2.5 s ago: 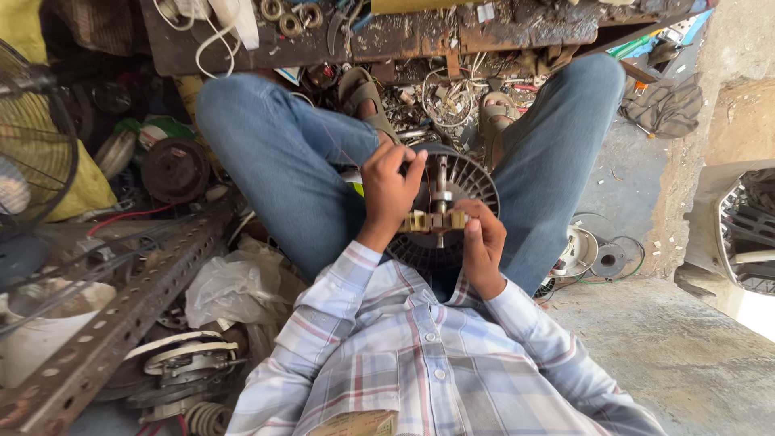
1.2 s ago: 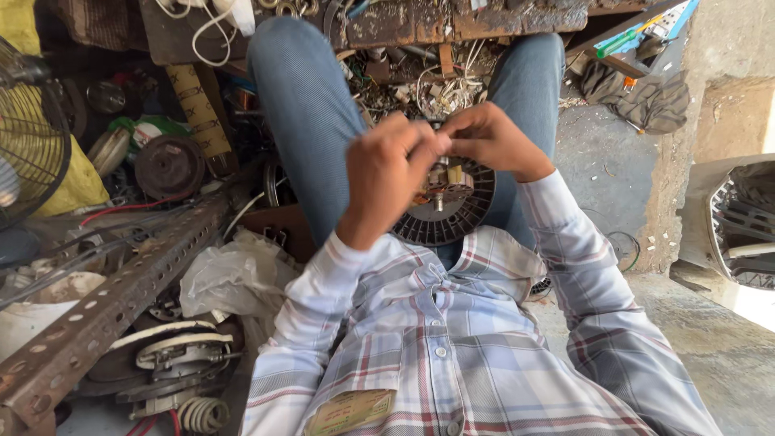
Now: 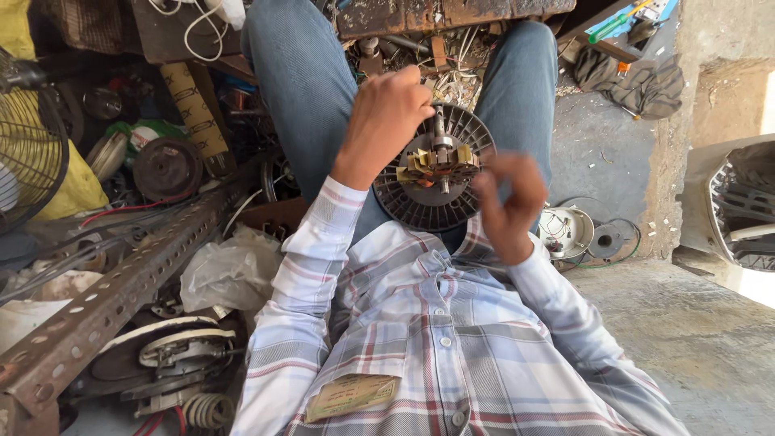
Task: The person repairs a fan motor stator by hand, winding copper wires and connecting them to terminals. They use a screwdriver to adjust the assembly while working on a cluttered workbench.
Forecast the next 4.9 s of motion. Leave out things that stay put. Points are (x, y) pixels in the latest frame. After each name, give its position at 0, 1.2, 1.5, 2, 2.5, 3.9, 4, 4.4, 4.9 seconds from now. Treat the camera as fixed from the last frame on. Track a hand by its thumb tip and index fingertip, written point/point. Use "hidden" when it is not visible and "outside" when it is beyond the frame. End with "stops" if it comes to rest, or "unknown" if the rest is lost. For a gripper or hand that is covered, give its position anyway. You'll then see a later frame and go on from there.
thin copper winding wire: (426, 125) (442, 111) (436, 142) (416, 164) hidden (417, 120) (419, 110) (442, 134) (428, 177)
left hand: (434, 108)/(417, 108) (450, 119)/(429, 124) (453, 239)/(453, 226) (406, 155)/(390, 165) (451, 57)/(444, 68) (409, 74)/(394, 79) (420, 72)/(402, 79) (448, 146)/(432, 155) (428, 234)/(423, 224)
right hand: (470, 171)/(479, 149) (441, 120)/(434, 112) (444, 135)/(436, 131) (444, 203)/(441, 178) (433, 115)/(426, 104) (446, 190)/(455, 178) (464, 127)/(476, 133) (445, 127)/(441, 124) (458, 174)/(452, 164)

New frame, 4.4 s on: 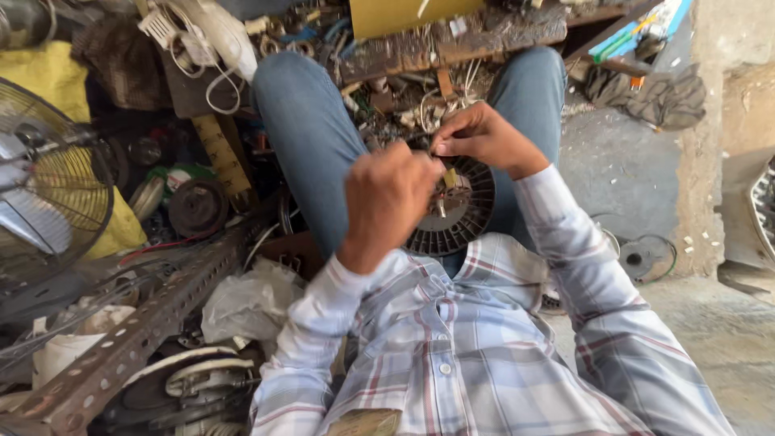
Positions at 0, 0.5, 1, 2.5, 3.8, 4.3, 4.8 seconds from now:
fan motor stator with shaft: (446, 185) (424, 175) (419, 178) (432, 177) (433, 178) (433, 178) (428, 171)
thin copper winding wire: (435, 156) (424, 198) (410, 176) (414, 183) (443, 164) (414, 174) (421, 126)
left hand: (439, 168)/(424, 177) (427, 253)/(422, 244) (412, 159)/(397, 157) (409, 169)/(389, 172) (439, 247)/(434, 236) (405, 152)/(388, 159) (425, 94)/(411, 100)
right hand: (440, 149)/(436, 147) (454, 193)/(446, 184) (441, 221)/(435, 192) (446, 215)/(440, 191) (459, 150)/(451, 146) (445, 221)/(443, 193) (423, 130)/(429, 130)

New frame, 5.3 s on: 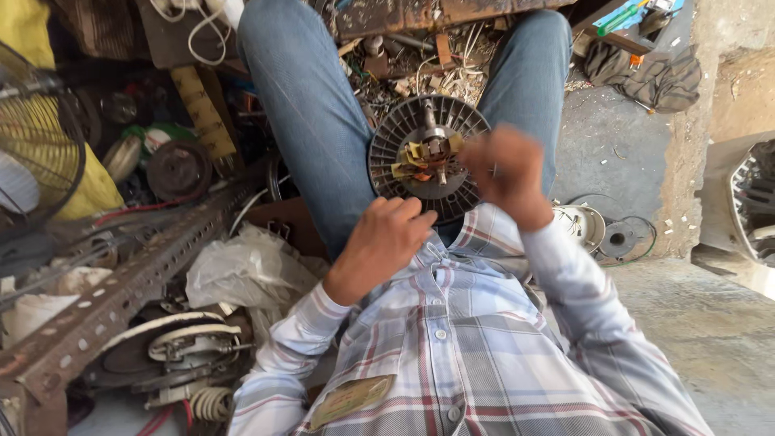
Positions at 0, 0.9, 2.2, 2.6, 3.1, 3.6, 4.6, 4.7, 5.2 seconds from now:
thin copper winding wire: (434, 182) (446, 158) (317, 187) (423, 146) (427, 123) (444, 136) (416, 154) (417, 151) (428, 121)
left hand: (432, 235)/(436, 218) (448, 217)/(450, 180) (414, 241)/(397, 241) (416, 122)/(400, 126) (423, 85)/(410, 97) (437, 234)/(431, 230) (413, 141)/(399, 137) (412, 135)/(398, 132) (433, 95)/(419, 92)
right hand: (461, 156)/(459, 152) (461, 140)/(456, 135) (456, 193)/(451, 181) (448, 201)/(450, 181) (433, 121)/(430, 118) (462, 125)/(464, 123) (443, 195)/(440, 176) (443, 196)/(438, 176) (479, 111)/(491, 128)

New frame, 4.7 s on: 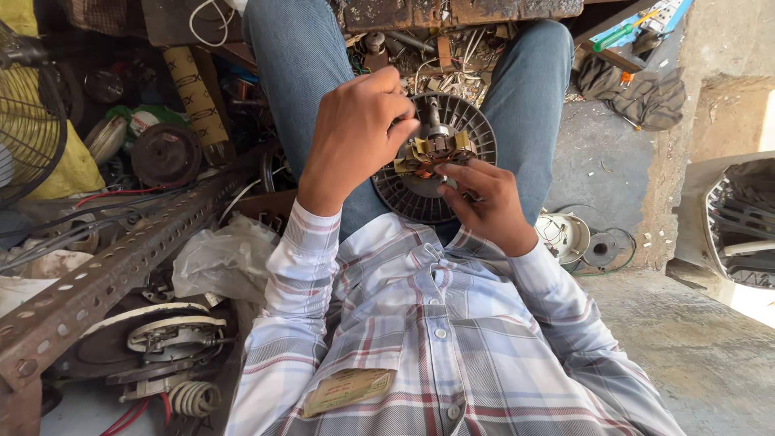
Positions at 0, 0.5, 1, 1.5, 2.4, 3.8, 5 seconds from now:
thin copper winding wire: (421, 140) (432, 111) (438, 134) (300, 139) (442, 113) (438, 104) (428, 105)
left hand: (418, 123)/(404, 120) (439, 85)/(425, 80) (448, 190)/(442, 186) (398, 182)/(390, 185) (437, 94)/(430, 100) (453, 67)/(439, 66) (442, 83)/(429, 68)
right hand: (442, 190)/(439, 168) (485, 105)/(495, 124) (445, 135)/(441, 131) (438, 188)/(432, 166) (445, 124)/(440, 121) (438, 112)/(435, 107) (474, 112)/(482, 124)

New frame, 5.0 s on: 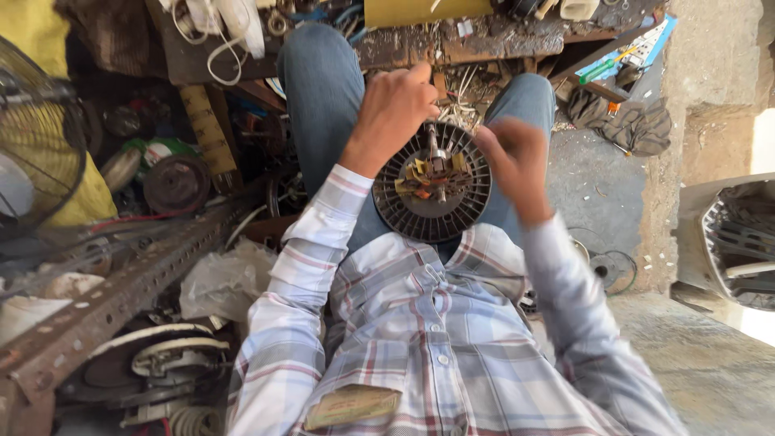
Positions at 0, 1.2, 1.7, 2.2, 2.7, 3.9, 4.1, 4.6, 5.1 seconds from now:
thin copper winding wire: (429, 131) (443, 175) (444, 149) (332, 138) (333, 150) (436, 133) (449, 128) (436, 195) (424, 159)
left hand: (441, 111)/(429, 98) (446, 224)/(446, 207) (454, 227)/(449, 185) (461, 229)/(453, 183) (450, 239)/(448, 213) (441, 104)/(431, 102) (449, 120)/(432, 123) (425, 246)/(429, 238) (424, 146)/(408, 145)
right hand: (472, 135)/(481, 146) (454, 172)/(453, 167) (452, 142)/(449, 138) (452, 135)/(454, 128) (454, 144)/(449, 140) (445, 141)/(447, 139) (447, 138)/(440, 132) (451, 172)/(454, 180) (440, 219)/(439, 191)

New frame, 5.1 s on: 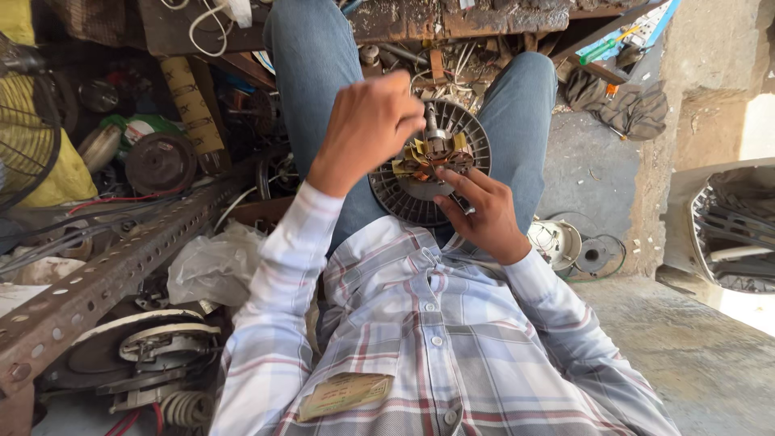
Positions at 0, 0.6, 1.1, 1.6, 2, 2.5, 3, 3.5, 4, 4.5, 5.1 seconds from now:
fan motor stator with shaft: (437, 154) (457, 153) (457, 153) (439, 148) (437, 143) (433, 153) stops
thin copper winding wire: (425, 136) (465, 101) (323, 130) (427, 128) (433, 117) (419, 111) (409, 113) (432, 99) (436, 131) (333, 145) (420, 111)
left hand: (426, 121)/(409, 120) (469, 121)/(453, 132) (424, 222)/(422, 214) (426, 121)/(417, 115) (436, 93)/(426, 100) (420, 99)/(408, 104) (413, 101)/(401, 105) (437, 91)/(420, 103) (422, 197)/(426, 186) (420, 213)/(409, 208) (425, 82)/(410, 82)
right hand: (438, 199)/(440, 171) (457, 111)/(452, 105) (460, 154)/(454, 152) (441, 193)/(438, 165) (476, 136)/(465, 125) (469, 143)/(452, 145) (464, 137)/(447, 142) (434, 108)/(431, 106) (443, 126)/(437, 125) (446, 177)/(438, 164) (467, 99)/(477, 116)

